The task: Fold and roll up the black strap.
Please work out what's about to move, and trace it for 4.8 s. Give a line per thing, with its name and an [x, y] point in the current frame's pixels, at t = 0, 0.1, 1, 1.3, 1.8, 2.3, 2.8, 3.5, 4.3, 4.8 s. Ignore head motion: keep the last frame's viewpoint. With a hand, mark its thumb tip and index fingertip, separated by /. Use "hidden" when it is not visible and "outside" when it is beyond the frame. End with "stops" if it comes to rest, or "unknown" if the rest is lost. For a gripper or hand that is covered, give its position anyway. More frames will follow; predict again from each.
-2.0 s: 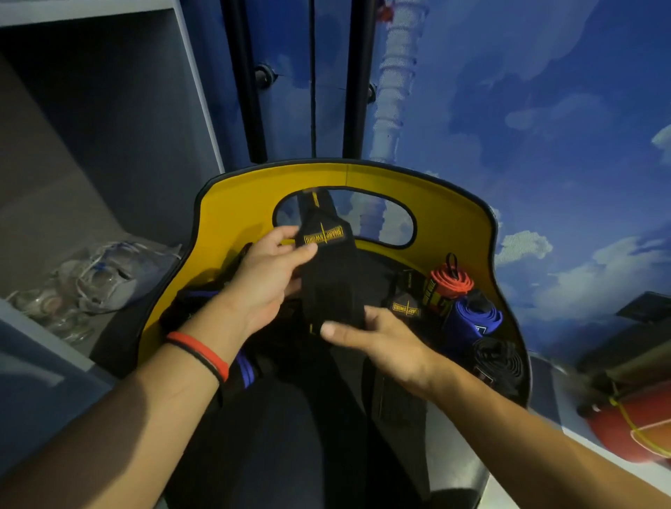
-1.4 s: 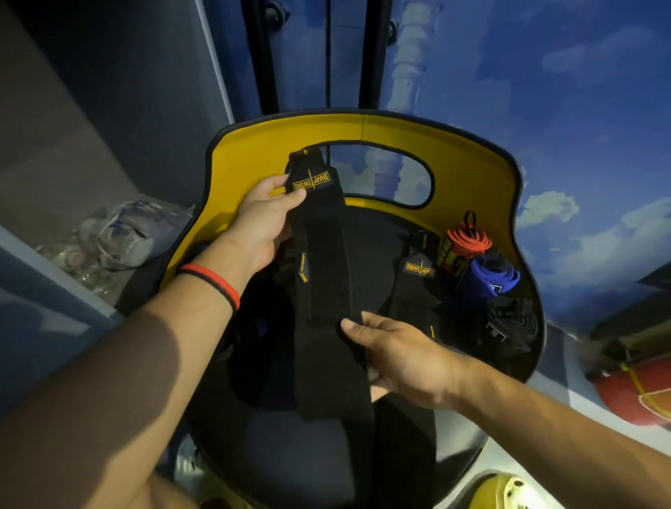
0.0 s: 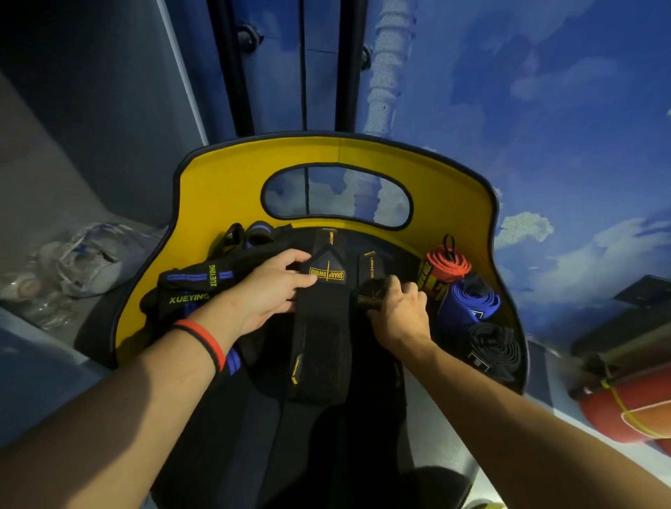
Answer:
black wrist strap with yellow logo: [320, 362] [321, 360] [323, 343] [318, 341] [334, 343] [341, 342] [343, 343] [340, 343] [362, 359] [362, 368]
black wrist strap with yellow logo: [375, 383] [376, 382] [353, 339] [344, 336] [352, 338] [358, 339] [368, 343] [354, 346] [370, 359] [369, 367]
left hand: [315, 279]/[316, 259] [315, 274]/[317, 258] [320, 239]/[323, 222] [314, 238]/[324, 222] [337, 225]/[332, 219] [333, 232]/[319, 218] [345, 216]/[361, 221] [336, 226]/[327, 219] [340, 263]/[353, 243] [329, 295]/[335, 256]
right hand: [372, 311]/[390, 277] [373, 312]/[389, 282] [368, 239]/[348, 232] [361, 231]/[349, 215] [360, 234]/[368, 197] [362, 233]/[372, 200] [334, 242]/[358, 219] [363, 219]/[344, 223] [361, 276]/[376, 251] [352, 309]/[352, 268]

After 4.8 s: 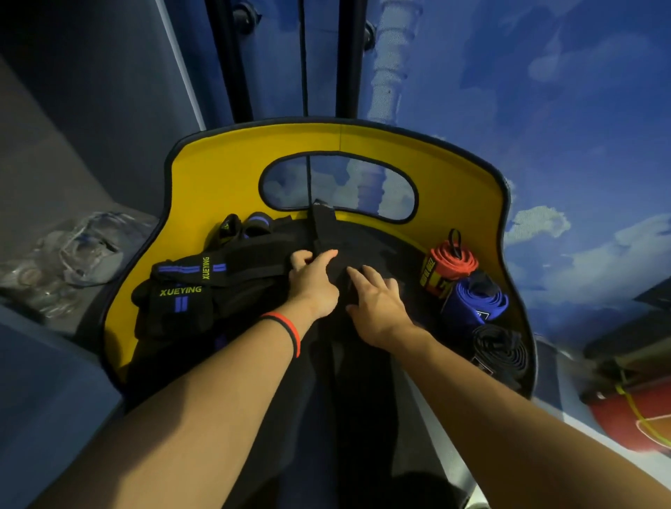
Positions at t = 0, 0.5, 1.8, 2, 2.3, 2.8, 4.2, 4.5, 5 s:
black wrist strap with yellow logo: [359, 367] [359, 369] [340, 355] [338, 354] [336, 353] [343, 354] [349, 348] [347, 357] [348, 374]
black wrist strap with yellow logo: [365, 367] [365, 369] [350, 358] [345, 357] hidden hidden hidden hidden hidden
left hand: [327, 290]/[334, 249] [339, 284]/[343, 240] [330, 257]/[341, 243] [327, 264]/[346, 237] [329, 264]/[334, 230] [329, 273]/[334, 242] [370, 272]/[342, 260] [344, 296]/[347, 278] [343, 324]/[345, 297]
right hand: [350, 306]/[352, 263] [357, 314]/[357, 288] [340, 302]/[343, 253] [340, 300]/[343, 255] [339, 298]/[344, 264] [351, 304]/[363, 286] [315, 398]/[331, 337] [317, 395]/[330, 339] [371, 495]/[343, 432]

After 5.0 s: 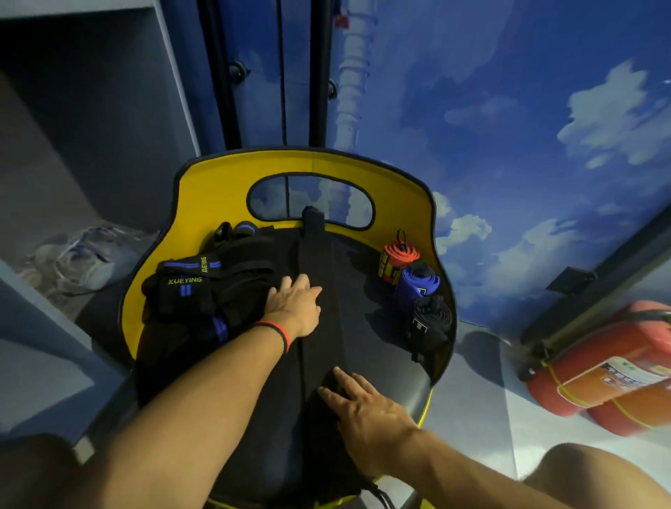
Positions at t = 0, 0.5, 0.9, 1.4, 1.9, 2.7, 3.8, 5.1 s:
black wrist strap with yellow logo: [322, 341] [323, 347] [323, 357] [324, 365] [324, 367] [323, 368] [324, 366] [321, 356]
left hand: [318, 304]/[319, 286] [314, 388]/[324, 358] [320, 426]/[325, 392] [324, 500]/[323, 464] [324, 496]/[322, 473] [322, 491]/[322, 461] [326, 489]/[325, 459] [315, 443]/[295, 429]
right hand: [341, 423]/[319, 382] [342, 446]/[318, 401] [356, 502]/[324, 445] [346, 492]/[337, 465] [339, 503]/[338, 470] [341, 496]/[328, 463] [337, 494]/[327, 469] [351, 464]/[342, 428]

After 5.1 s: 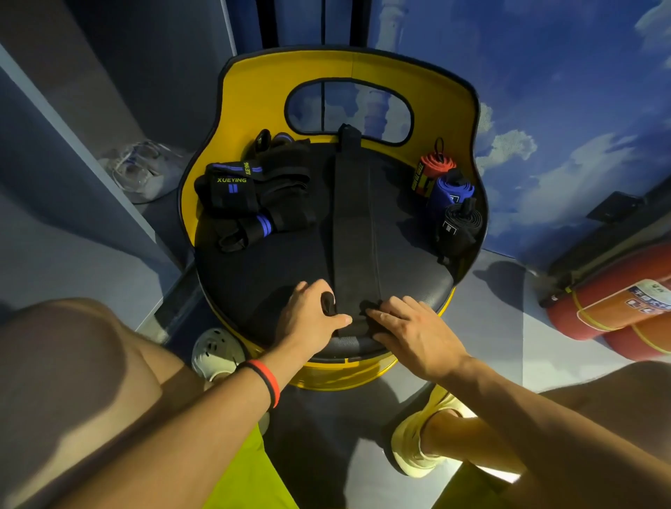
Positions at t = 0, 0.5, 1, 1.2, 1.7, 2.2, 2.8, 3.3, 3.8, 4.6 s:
left hand: [347, 314]/[331, 303] [354, 320]/[346, 300] [348, 303]/[333, 312] [352, 301]/[333, 314] [348, 287]/[340, 284] [350, 286]/[345, 292] [319, 302]/[333, 293] [324, 294]/[316, 298] [352, 308]/[349, 289] [346, 281]/[339, 276]
right hand: [378, 332]/[371, 308] [378, 319]/[373, 307] [378, 314]/[373, 299] [380, 313]/[376, 300] [376, 300]/[384, 282] [377, 299]/[375, 295] [376, 318]/[375, 292] [375, 314]/[373, 287] [377, 307]/[374, 288] [377, 316]/[386, 284]

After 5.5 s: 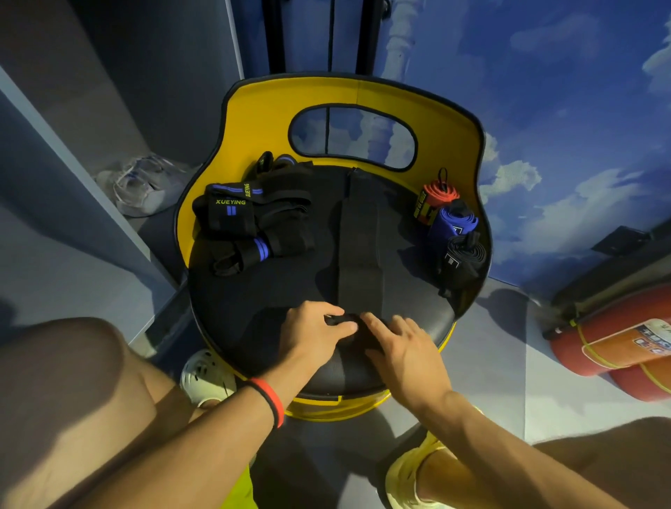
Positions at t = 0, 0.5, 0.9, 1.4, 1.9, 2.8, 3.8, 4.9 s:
black wrist strap with yellow logo: [360, 275] [359, 282] [359, 281] [361, 281] [359, 279] [361, 284] [359, 294] [369, 294]
left hand: [355, 321]/[341, 306] [348, 320]/[331, 328] [321, 318]/[325, 313] [354, 321]/[339, 322] [344, 291]/[338, 298] [332, 302]/[338, 298] [355, 302]/[333, 323] [365, 303]/[352, 301]
right hand: [368, 351]/[367, 310] [367, 345]/[362, 318] [367, 325]/[366, 311] [371, 314]/[370, 314] [368, 347]/[364, 307] [369, 322]/[363, 296] [371, 320]/[383, 322] [357, 339]/[370, 292]

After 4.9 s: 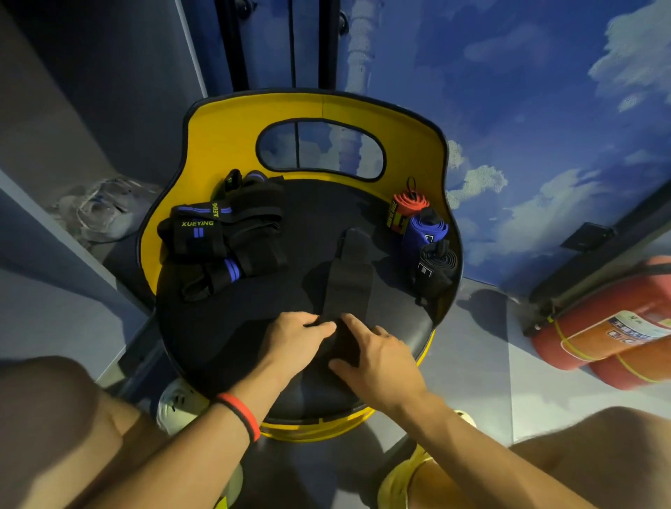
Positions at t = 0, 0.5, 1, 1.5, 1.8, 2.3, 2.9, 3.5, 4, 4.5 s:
black wrist strap with yellow logo: [344, 310] [334, 315] [337, 315] [336, 314] [337, 317] [333, 327] [338, 329] [336, 324] [336, 345] [331, 339]
black wrist strap with yellow logo: hidden hidden hidden hidden hidden hidden hidden hidden [336, 354] [331, 339]
left hand: [340, 319]/[327, 317] [325, 323]/[317, 327] [329, 321]/[308, 332] [329, 305]/[325, 305] [328, 296]/[318, 328] [330, 340]/[321, 320] [332, 310]/[321, 302] [333, 340]/[328, 325] [333, 337]/[320, 352] [324, 306]/[309, 325]
right hand: [333, 357]/[345, 307] [336, 363]/[334, 318] [340, 318]/[354, 316] [337, 320]/[358, 314] [342, 341]/[348, 311] [344, 338]/[345, 333] [343, 309]/[363, 325] [344, 349]/[345, 310] [343, 351]/[341, 337] [329, 368]/[336, 301]

